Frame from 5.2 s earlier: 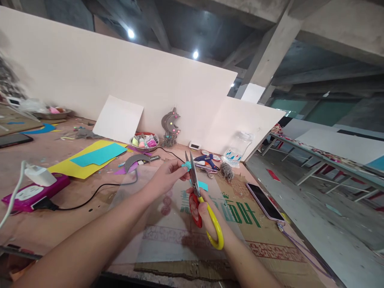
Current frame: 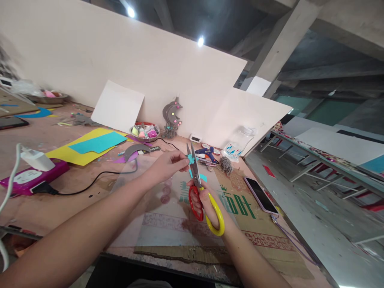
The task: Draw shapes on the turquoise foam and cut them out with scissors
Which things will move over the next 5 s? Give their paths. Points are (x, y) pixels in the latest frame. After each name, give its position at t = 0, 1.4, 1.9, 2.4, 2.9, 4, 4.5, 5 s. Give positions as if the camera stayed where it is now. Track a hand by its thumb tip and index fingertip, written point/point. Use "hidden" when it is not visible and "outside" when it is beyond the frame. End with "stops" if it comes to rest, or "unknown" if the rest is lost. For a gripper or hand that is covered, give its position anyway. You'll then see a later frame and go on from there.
left hand: (191, 161)/(187, 167) (188, 160)/(185, 165) (187, 159)/(185, 163) (186, 154)/(182, 159) (185, 153)/(182, 159) (187, 152)/(182, 158) (189, 155)/(184, 160) (189, 155)/(183, 161)

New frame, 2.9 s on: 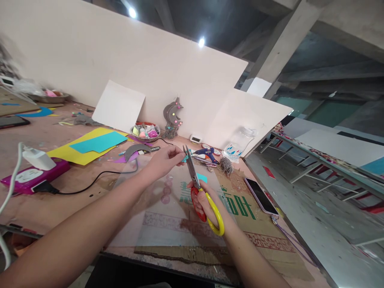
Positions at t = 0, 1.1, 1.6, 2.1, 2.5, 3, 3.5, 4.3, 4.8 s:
scissors with red and yellow handles: (197, 185) hidden (198, 183) (198, 183) (207, 177) (206, 177) (209, 176) (225, 170) (220, 173)
small turquoise foam cutout: (185, 159) (185, 157) (187, 160) (187, 159) (159, 154) (169, 156) stops
left hand: (186, 154)/(182, 159) (187, 152)/(183, 158) (190, 155)/(184, 161) (189, 155)/(184, 161) (158, 152)/(156, 156) (170, 155)/(165, 158) (168, 163)/(167, 163) (196, 175)/(193, 173) unknown

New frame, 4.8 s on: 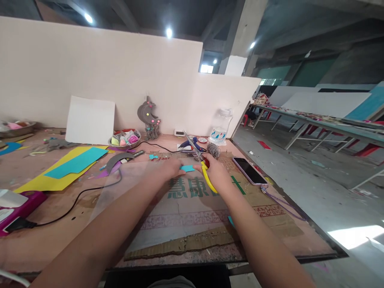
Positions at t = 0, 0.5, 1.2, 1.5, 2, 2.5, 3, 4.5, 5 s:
scissors with red and yellow handles: (202, 160) (197, 161) (198, 160) (189, 163) (177, 175) (175, 175) (176, 175) (182, 172) (174, 177)
rectangular turquoise foam piece: (178, 167) (174, 164) (167, 169) (149, 144) (154, 148) (153, 148) (154, 149) (147, 161) (133, 153)
right hand: (195, 164)/(201, 157) (192, 166)/(196, 158) (183, 168)/(189, 160) (187, 166)/(184, 167) (176, 180)/(171, 178) (176, 177)/(170, 179) (175, 177)/(172, 180) (180, 173)/(178, 174) (171, 183)/(170, 182)

